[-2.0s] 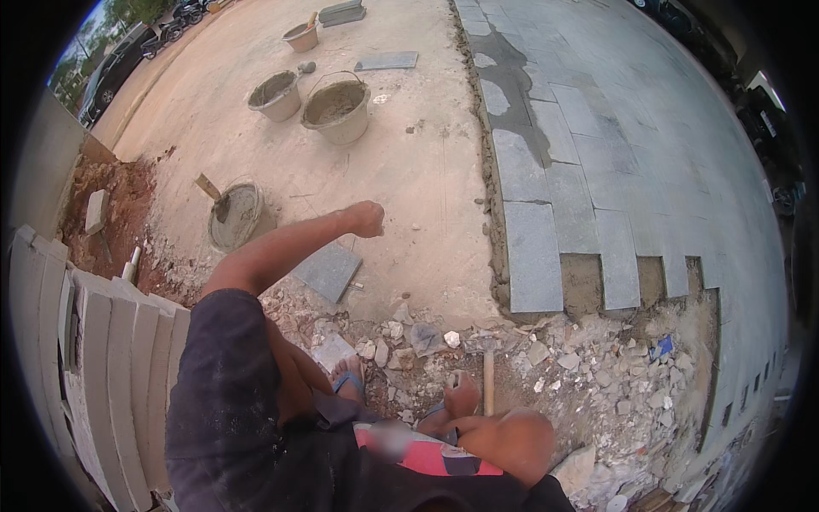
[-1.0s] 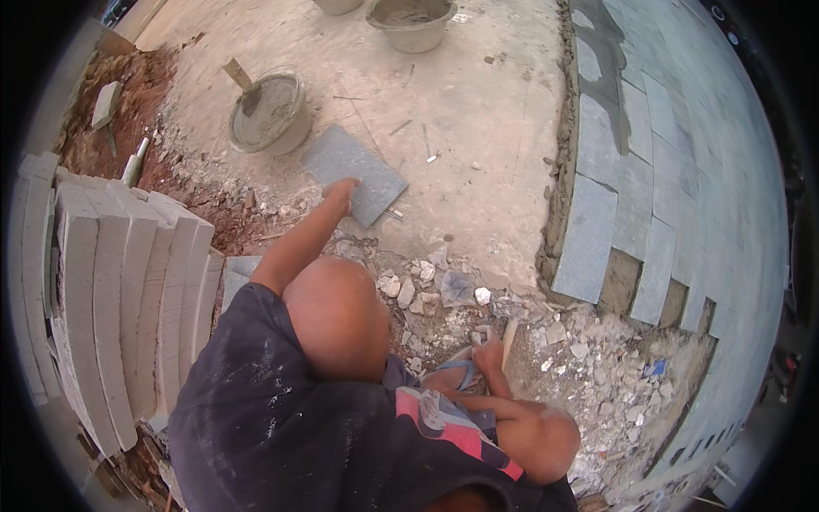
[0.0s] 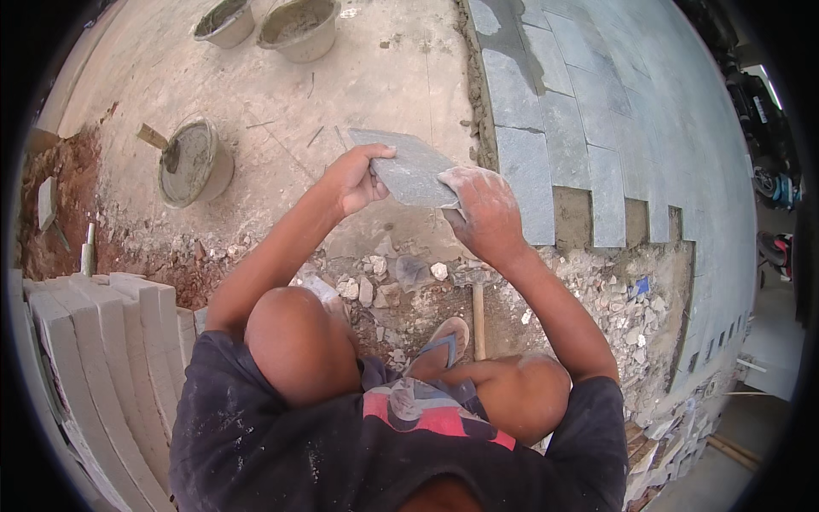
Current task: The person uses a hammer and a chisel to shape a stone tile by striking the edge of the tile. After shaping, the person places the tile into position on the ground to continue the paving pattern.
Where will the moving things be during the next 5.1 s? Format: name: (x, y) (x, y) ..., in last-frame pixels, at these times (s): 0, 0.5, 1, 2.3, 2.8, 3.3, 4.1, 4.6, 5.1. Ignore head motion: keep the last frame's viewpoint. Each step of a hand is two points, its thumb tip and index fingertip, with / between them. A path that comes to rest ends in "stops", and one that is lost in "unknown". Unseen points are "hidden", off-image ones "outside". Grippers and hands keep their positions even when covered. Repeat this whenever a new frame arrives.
grey rectangular stone tile: (409, 169) (491, 142) (487, 146) (492, 148) (482, 145) (478, 145) (482, 149) (481, 154) (484, 159)
left hand: (389, 145)/(394, 151) (409, 118)/(422, 140) (291, 197)/(320, 193) (427, 202)/(426, 208) (436, 203)/(439, 214) (436, 206)/(434, 216) (431, 222)/(431, 219) (364, 208)/(352, 210) (328, 220)/(321, 230)
right hand: (450, 208)/(450, 173) (528, 148)/(536, 130) (522, 145)/(525, 127) (531, 143)/(521, 116) (518, 143)/(515, 115) (519, 138)/(514, 121) (523, 145)/(514, 122) (520, 154)/(516, 129) (530, 159)/(517, 141)

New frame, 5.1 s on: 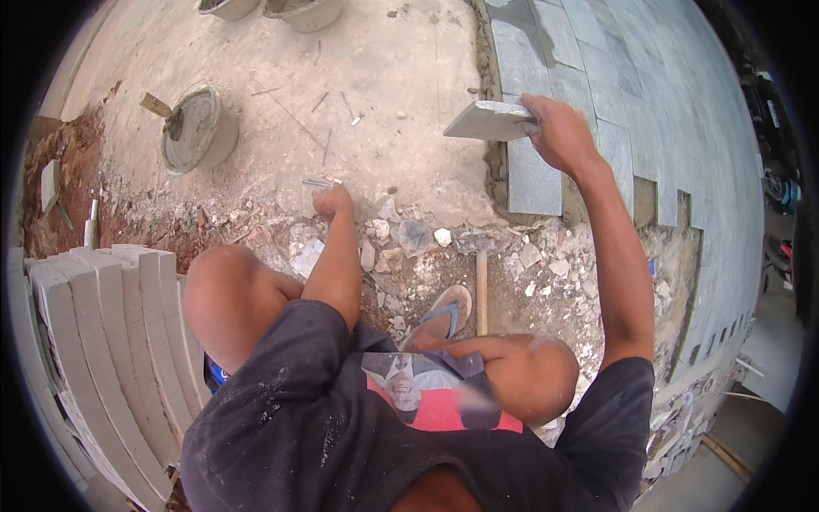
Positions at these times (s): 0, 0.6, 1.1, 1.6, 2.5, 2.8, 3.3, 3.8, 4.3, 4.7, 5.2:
grey rectangular stone tile: (490, 122) (502, 170) (499, 179) (489, 185) (482, 184) (483, 185) (481, 185) (488, 184) (490, 187) (485, 184) (484, 184)
small nail-like metal chisel: (317, 183) (317, 183) (325, 173) (323, 174) (387, 197) (397, 211) (436, 213) (439, 209) (441, 201) stops
left hand: (333, 185)/(326, 196) (332, 181)/(328, 191) (334, 176)/(328, 185) (334, 180)/(328, 188) (388, 195)/(379, 201) (419, 222)/(407, 224) (435, 224)/(431, 218) (442, 210)/(443, 204) (442, 201)/(443, 208) stops
right hand: (537, 123)/(524, 105) (551, 173)/(543, 155) (547, 181)/(533, 156) (539, 186)/(526, 168) (523, 174)/(510, 164) (530, 176)/(515, 163) (529, 179)/(516, 168) (534, 180)/(521, 168) (536, 184)/(521, 168) (536, 189)/(517, 164) (529, 183)/(519, 170)

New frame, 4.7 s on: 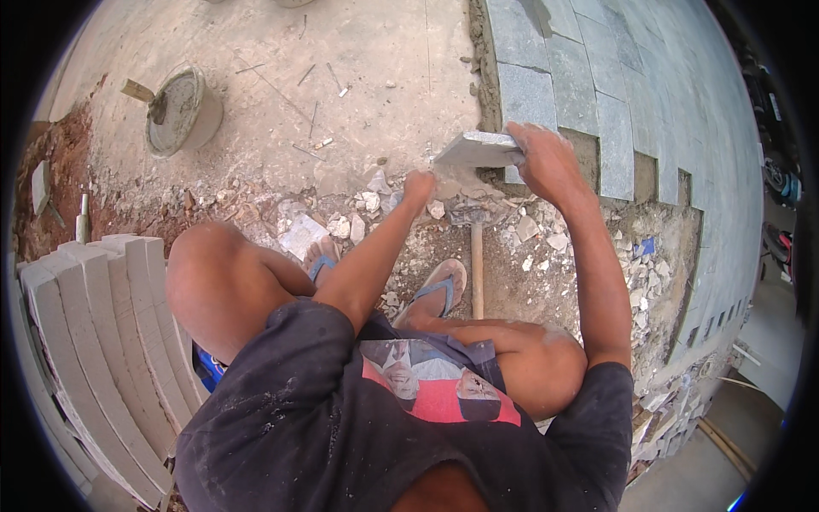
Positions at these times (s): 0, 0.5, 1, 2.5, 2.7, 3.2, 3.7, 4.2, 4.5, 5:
grey rectangular stone tile: (479, 150) (478, 150) (481, 151) (561, 293) stops
wooden-handled hammer: (477, 259) (477, 259) (477, 259) (473, 254) (473, 249) (452, 198) (481, 201) (477, 230) (474, 236) (467, 246)
small nail-like metal chisel: (429, 168) (429, 167) hidden (419, 159) (415, 159) (402, 162) (422, 163) (418, 160) stops
left hand: (431, 176)/(436, 181) (432, 170)/(438, 176) (425, 197)/(426, 203) (419, 162)/(420, 153) (415, 163)/(417, 155) (409, 163)/(408, 155) (431, 164)/(427, 161) (429, 160)/(424, 164) stops
right hand: (534, 157)/(513, 130) (527, 151)/(516, 136) (532, 157)/(520, 141) (474, 267)/(487, 263) (466, 263)/(477, 259) (447, 216)/(469, 202) (467, 218)/(488, 204) (469, 246)/(483, 232) (469, 253)/(482, 241) (466, 263)/(478, 252)

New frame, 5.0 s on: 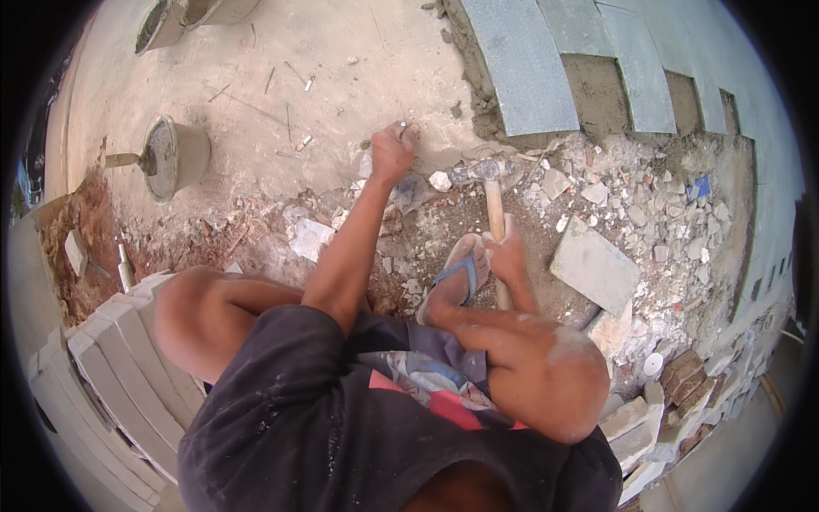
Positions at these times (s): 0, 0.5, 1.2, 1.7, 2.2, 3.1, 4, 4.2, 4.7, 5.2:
wooden-handled hammer: (494, 210) (487, 211) (498, 210) (498, 185) (496, 150) (478, 131) (485, 105) (457, 145) (462, 147) (464, 146)
small nail-like metal chisel: (403, 129) (410, 113) (416, 124) (417, 126) (420, 127) (425, 129) (425, 129) (424, 131) (426, 139) (427, 138)
left hand: (414, 128)/(411, 129) (425, 113)/(422, 108) (425, 127)/(423, 124) (424, 130)/(421, 127) (426, 132)/(424, 128) (424, 136)/(421, 137) (428, 135)/(424, 137) stops
right hand: (486, 236)/(499, 220) (482, 238)/(496, 218) (489, 238)/(501, 222) (489, 219)/(503, 201) (489, 187)/(505, 165) (463, 173)/(482, 147) (467, 156)/(487, 133) (471, 174)/(485, 154) (468, 179)/(488, 162) (469, 176)/(488, 161)

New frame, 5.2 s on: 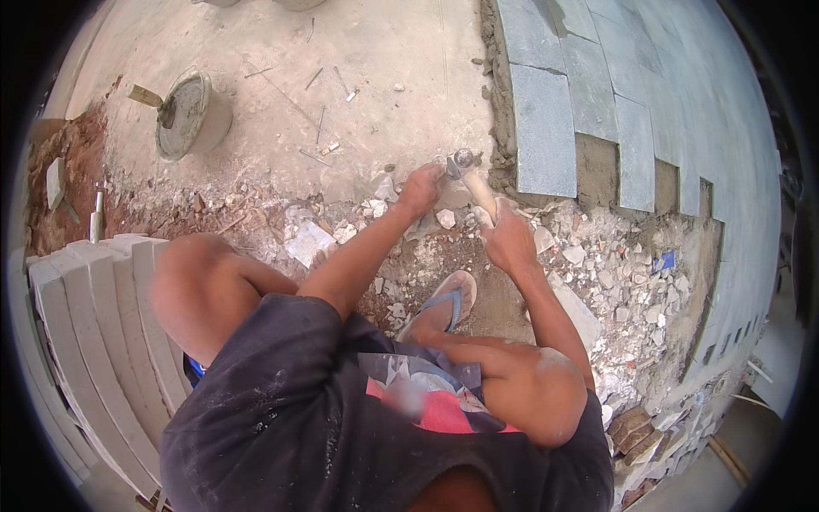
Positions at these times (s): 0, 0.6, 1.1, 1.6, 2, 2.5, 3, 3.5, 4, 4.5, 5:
wooden-handled hammer: (479, 188) (485, 179) (495, 188) (492, 227) (488, 244) (488, 250) stops
left hand: (449, 175)/(444, 175) (447, 174)/(444, 171) (440, 176)/(441, 172) (442, 174)/(442, 171) (437, 163)/(441, 161) (447, 144)/(447, 152) (444, 140)/(446, 146) (442, 139)/(445, 147) (438, 134)/(441, 140) (434, 135)/(435, 141) (429, 138)/(433, 144)
right hand: (482, 214)/(499, 205) (485, 209)/(503, 199) (486, 220)/(502, 204) (484, 241)/(492, 242) (481, 258)/(490, 262) (476, 269)/(492, 267) (475, 269)/(494, 262) (475, 268)/(492, 265) (476, 267)/(495, 263) (476, 268)/(494, 265) (481, 274)/(498, 270)

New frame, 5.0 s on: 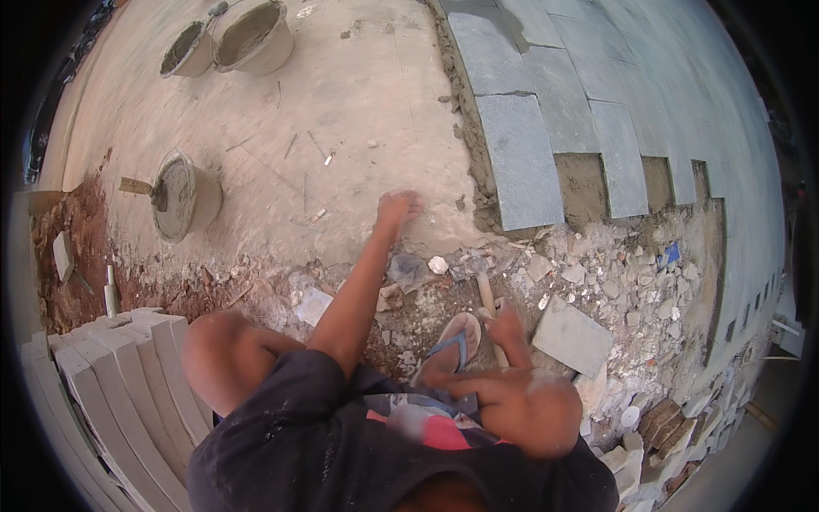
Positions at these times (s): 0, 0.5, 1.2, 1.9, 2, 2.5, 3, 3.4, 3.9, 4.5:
grey rectangular stone tile: (572, 335) (578, 340) (551, 327) (553, 328) (568, 333) (611, 325) (588, 312) (531, 254) (460, 196) (427, 190)
left hand: (410, 191)/(415, 195) (407, 188)/(412, 187) (405, 178)/(408, 181) (412, 174)/(414, 181) (423, 172)/(423, 179) (575, 314)/(578, 262) (563, 259)/(555, 231) (503, 190)/(497, 168) (414, 160)/(411, 166) (421, 181)/(418, 182)
right hand: (485, 312)/(501, 304) (541, 333)/(551, 296) (555, 328)/(564, 294) (566, 329)/(570, 314) (586, 332)/(589, 316) (642, 328)/(661, 306) (638, 296)/(659, 257) (592, 223)/(614, 198) (541, 175)/(559, 157) (511, 162)/(512, 146)

